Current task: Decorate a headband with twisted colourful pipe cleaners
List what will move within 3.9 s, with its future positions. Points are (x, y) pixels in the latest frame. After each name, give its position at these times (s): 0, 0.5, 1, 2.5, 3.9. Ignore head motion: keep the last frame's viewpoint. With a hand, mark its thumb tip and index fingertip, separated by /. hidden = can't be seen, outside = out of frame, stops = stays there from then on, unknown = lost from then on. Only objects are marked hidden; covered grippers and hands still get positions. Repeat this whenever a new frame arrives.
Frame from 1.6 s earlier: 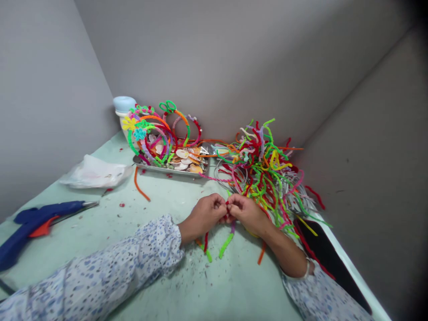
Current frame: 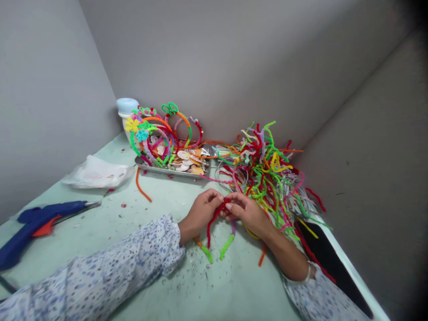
red pipe cleaner: (221, 209) (221, 208) (221, 209) (227, 198) (220, 198)
right hand: (227, 205)/(225, 201) (225, 203)/(225, 204) (226, 203)/(226, 205) (227, 202)/(226, 200) (229, 201)/(231, 193)

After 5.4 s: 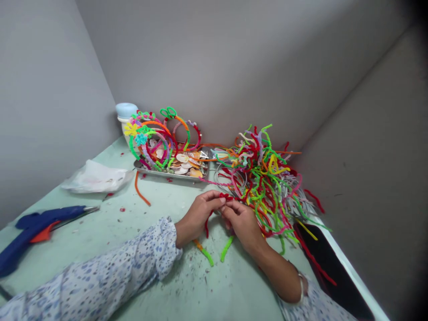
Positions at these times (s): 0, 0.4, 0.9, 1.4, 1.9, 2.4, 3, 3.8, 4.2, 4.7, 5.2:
red pipe cleaner: (224, 198) (223, 201) (222, 211) (224, 210) (225, 211) (227, 205) (221, 204) stops
right hand: (221, 206)/(220, 212) (223, 205)/(224, 215) (221, 207)/(224, 218) (225, 206)/(223, 213) (226, 207)/(224, 214) (231, 201)/(233, 207) (229, 199)/(228, 198) (227, 200)/(225, 196) (227, 200)/(225, 198) (227, 200)/(224, 200) (230, 202)/(228, 207)

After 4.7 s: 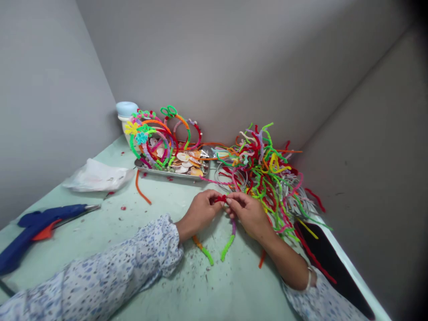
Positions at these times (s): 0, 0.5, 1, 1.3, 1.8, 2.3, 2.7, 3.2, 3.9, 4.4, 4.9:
right hand: (228, 199)/(225, 199) (230, 201)/(228, 206) (231, 202)/(232, 208) (232, 201)/(227, 193) (231, 202)/(229, 206) (232, 198)/(231, 203) (234, 198)/(231, 202) (232, 197)/(231, 201) (226, 201)/(224, 201) (229, 201)/(229, 207) (230, 199)/(227, 202)

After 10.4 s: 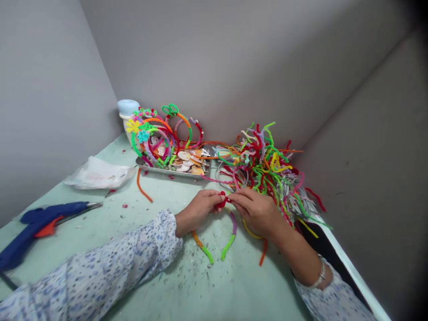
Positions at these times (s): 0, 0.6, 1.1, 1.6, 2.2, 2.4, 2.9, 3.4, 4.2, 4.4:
right hand: (235, 202)/(227, 199) (234, 206)/(229, 202) (233, 200)/(231, 204) (232, 201)/(235, 208) (235, 203)/(228, 201) (235, 202)/(232, 205) (238, 197)/(238, 204) (235, 201)/(233, 204) stops

